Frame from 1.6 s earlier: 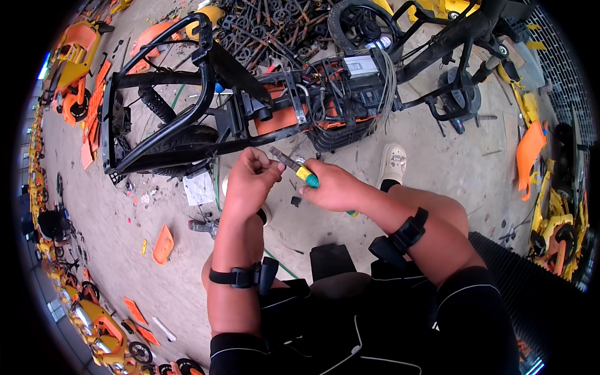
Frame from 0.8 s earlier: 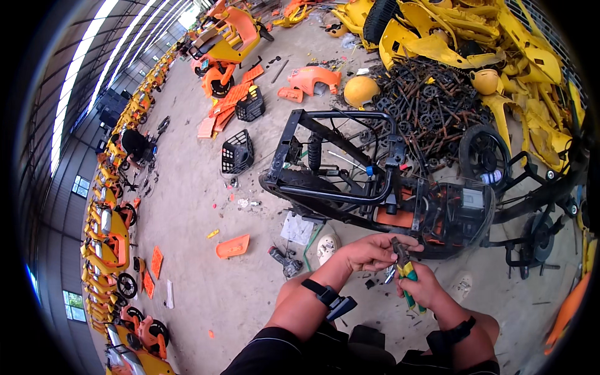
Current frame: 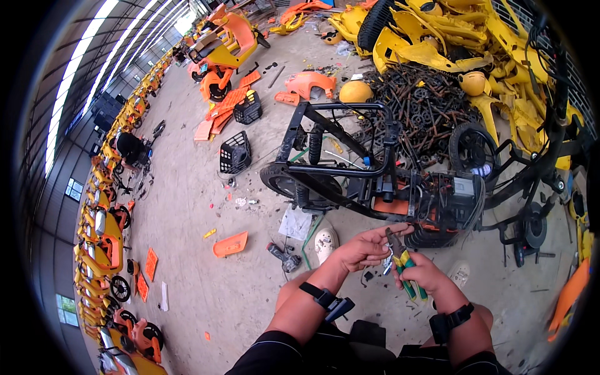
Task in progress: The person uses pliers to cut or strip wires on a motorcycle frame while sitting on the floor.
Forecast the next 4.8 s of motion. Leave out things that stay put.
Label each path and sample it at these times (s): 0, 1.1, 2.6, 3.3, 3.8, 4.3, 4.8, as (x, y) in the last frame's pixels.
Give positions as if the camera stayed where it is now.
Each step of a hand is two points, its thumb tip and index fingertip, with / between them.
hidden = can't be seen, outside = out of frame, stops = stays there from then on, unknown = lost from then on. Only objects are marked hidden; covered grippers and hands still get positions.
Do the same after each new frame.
pliers with yellow and green handles: (403, 260) (411, 229) (396, 276) (397, 272) (428, 240) (421, 234) (420, 230)
short thin dark wire: hidden (400, 213) (387, 257) (383, 255) (383, 228) (397, 212) (402, 211)
left hand: (388, 250)/(404, 227) (400, 218)/(411, 195) (390, 232)/(398, 247) (385, 228)/(390, 237) (379, 205)/(386, 214) (405, 212)/(405, 206) (412, 211)/(408, 212)
right hand: (401, 275)/(394, 267) (409, 243)/(408, 234) (402, 287)/(396, 277) (402, 288)/(396, 278) (418, 256)/(415, 245) (411, 252)/(412, 237) (411, 246)/(412, 234)

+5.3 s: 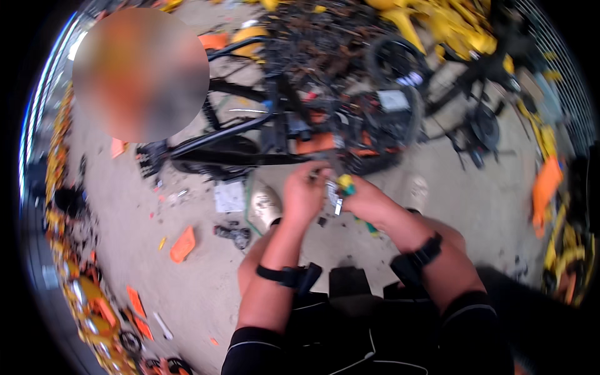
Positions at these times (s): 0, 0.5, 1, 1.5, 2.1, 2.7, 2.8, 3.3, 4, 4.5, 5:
pliers with yellow and green handles: (345, 182) (337, 188) (342, 173) (350, 149) (354, 148) (353, 160) (352, 163) (346, 178) (352, 167) (389, 138) (362, 192)
short thin dark wire: (316, 163) (306, 179) (312, 171) (318, 155) (322, 155) (322, 171) (320, 174) (322, 185) (319, 168) (319, 172) (321, 183)
left hand: (329, 170)/(326, 165) (321, 178)/(315, 169) (325, 168)/(324, 162) (330, 153)/(331, 144) (332, 153)/(333, 146) (331, 165)/(331, 154) (331, 168)/(330, 156) (336, 176)/(334, 174) (334, 163)/(335, 165) (334, 170)/(337, 173) (332, 177)/(338, 181)
right hand: (344, 205)/(338, 190) (344, 203)/(343, 190) (346, 191)/(346, 166) (355, 169)/(360, 133) (358, 164)/(363, 130) (359, 167)/(362, 147) (360, 168)/(362, 150) (348, 186)/(354, 172) (350, 174)/(356, 167) (376, 144)/(384, 143) (360, 200)/(360, 183)

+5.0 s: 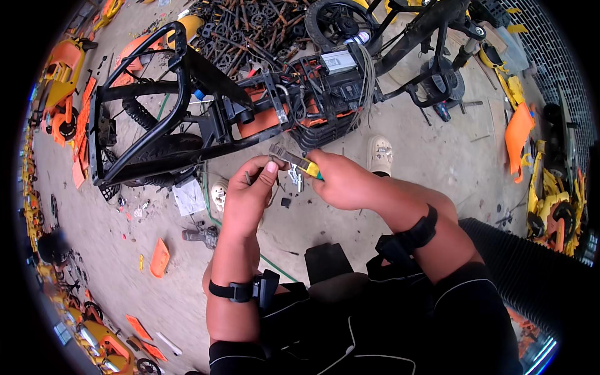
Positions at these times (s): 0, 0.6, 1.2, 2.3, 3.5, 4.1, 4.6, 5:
pliers with yellow and green handles: (312, 170) (314, 165) (315, 157) (304, 136) (291, 146) (299, 137) (311, 134) (335, 115)
short thin dark wire: (261, 172) (269, 185) (262, 177) (261, 156) (253, 166) hidden hidden hidden
left hand: (271, 163)/(280, 165) (285, 176)/(293, 179) (272, 169)/(275, 167) (276, 148)/(281, 142) (264, 158)/(267, 155) (272, 157)/(270, 153) (280, 149)/(280, 147) (281, 163)/(280, 163)
right hand: (312, 179)/(309, 160) (320, 182)/(313, 164) (322, 169)/(316, 151) (316, 142)/(307, 115) (300, 147)/(298, 132) (305, 140)/(299, 129) (322, 140)/(311, 126) (336, 125)/(326, 112)

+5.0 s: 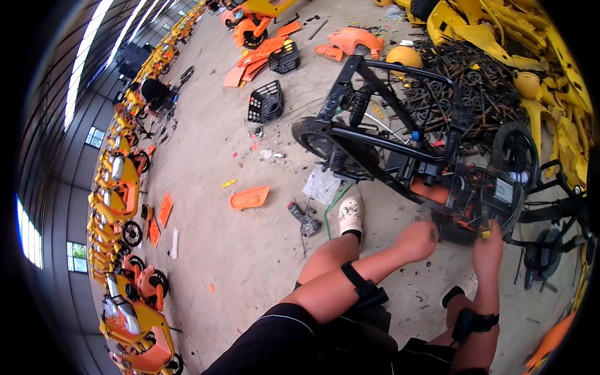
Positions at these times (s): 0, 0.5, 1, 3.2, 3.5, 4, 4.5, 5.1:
pliers with yellow and green handles: (486, 232) (450, 249) (445, 246) (442, 232) (444, 224) (450, 230) (455, 230) (456, 231)
short thin dark wire: hidden hidden hidden hidden (425, 205) (430, 218) (433, 219) hidden
left hand: (435, 234)/(433, 233) (445, 216)/(445, 214) (447, 229)/(447, 224) (424, 202)/(427, 196) (424, 207)/(429, 200) (428, 219)/(431, 213) (431, 222)/(437, 216) (437, 223)/(441, 216)
right hand: (481, 239)/(483, 226) (450, 261)/(446, 243) (435, 261)/(434, 247) (437, 252)/(445, 223) (437, 249)/(457, 211) (449, 252)/(471, 216) (453, 252)/(475, 216) (454, 248)/(468, 219)

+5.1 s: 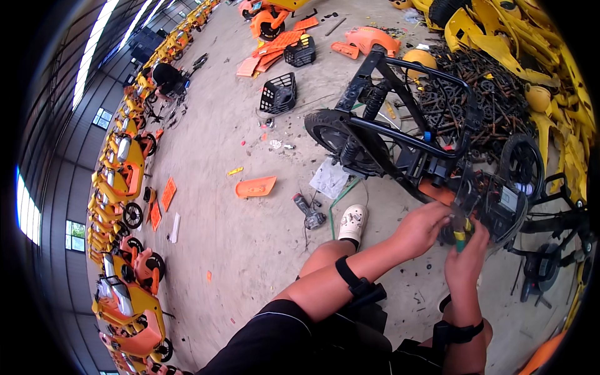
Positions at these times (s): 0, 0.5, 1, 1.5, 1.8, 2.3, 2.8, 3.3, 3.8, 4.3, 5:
pliers with yellow and green handles: (462, 231) (449, 235) (444, 238) (454, 233) (455, 234) (457, 236) (457, 235) (457, 235) (455, 238) (453, 238) (450, 236)
left hand: (446, 220)/(450, 214) (439, 217)/(438, 213) (437, 220)/(437, 219) (439, 221)/(443, 223) (439, 223)/(444, 225) (441, 224)/(445, 224) (439, 223)/(443, 223) (439, 222)/(442, 222) (437, 222)/(441, 222) (437, 220)/(440, 224) (436, 218)/(435, 224)
right hand: (459, 248)/(474, 219) (443, 252)/(451, 234) (441, 253)/(448, 232) (451, 251)/(472, 216) (451, 254)/(474, 219) (452, 253)/(476, 220) (452, 253)/(476, 220) (453, 253)/(475, 222) (453, 252)/(472, 229) (449, 250)/(465, 233) (448, 248)/(461, 231)

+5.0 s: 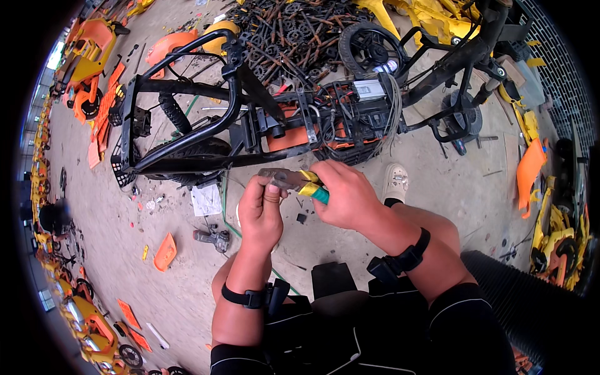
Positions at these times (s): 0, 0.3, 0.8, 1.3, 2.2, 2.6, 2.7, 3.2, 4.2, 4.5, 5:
short thin dark wire: hidden hidden hidden hidden (273, 190) (280, 189) (282, 189) (285, 186) (285, 191) (284, 192) (281, 194)
left hand: (274, 183)/(279, 188) (278, 180)/(283, 185) (282, 175)/(285, 177) (283, 171)/(285, 174) (264, 182)/(273, 184) (274, 189)/(282, 192) (276, 190)/(284, 194) (283, 192)/(283, 186) (281, 192)/(282, 188) (281, 192)/(281, 187) (276, 192)/(278, 185)
right hand: (318, 194)/(314, 172) (320, 195)/(318, 172) (322, 193)/(317, 171) (324, 186)/(320, 167) (318, 202)/(314, 188) (323, 209)/(314, 191) (323, 212)/(313, 191) (329, 199)/(321, 159) (332, 195)/(323, 161) (335, 192)/(324, 161) (333, 188)/(325, 162)

